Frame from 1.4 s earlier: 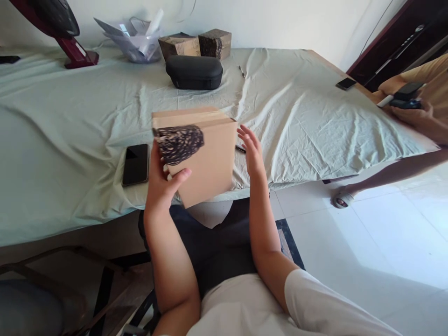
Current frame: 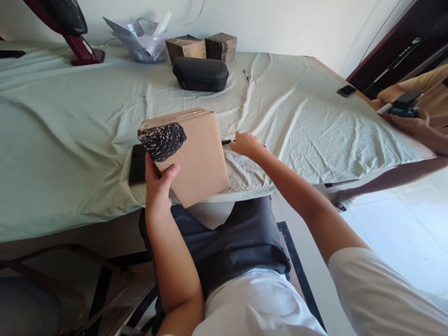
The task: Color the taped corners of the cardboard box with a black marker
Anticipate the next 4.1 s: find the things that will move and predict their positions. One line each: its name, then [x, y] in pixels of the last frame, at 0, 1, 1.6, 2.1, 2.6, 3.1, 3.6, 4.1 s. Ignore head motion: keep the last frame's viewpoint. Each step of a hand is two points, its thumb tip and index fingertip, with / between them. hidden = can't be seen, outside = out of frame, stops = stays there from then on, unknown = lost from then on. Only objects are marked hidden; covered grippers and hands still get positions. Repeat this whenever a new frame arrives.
large cardboard box with blackened corners: [187, 154] [193, 149] [195, 144] [201, 146] [188, 144] [184, 147] stops
black marker: [246, 144] [277, 121] [272, 142] [273, 137] [261, 157] [250, 143] [242, 142] [241, 145]
left hand: [181, 166]/[164, 148] [218, 165]/[167, 131] [222, 165]/[179, 131] [221, 166]/[174, 131] [183, 163]/[163, 142] [179, 165]/[161, 143] stops
right hand: [233, 144]/[236, 139] [216, 134]/[202, 129] [219, 149]/[226, 152] [232, 137]/[233, 135] [263, 159]/[258, 142] [247, 144]/[242, 142] [232, 146]/[228, 139] [230, 144]/[227, 143]

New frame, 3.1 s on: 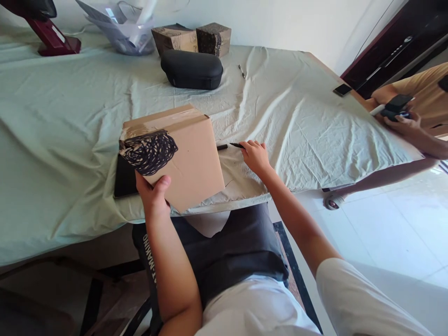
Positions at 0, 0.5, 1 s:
black marker: [246, 147] [238, 146] [237, 148]
right hand: [244, 149]/[238, 146] [228, 151]/[224, 142] [226, 148]/[223, 146]

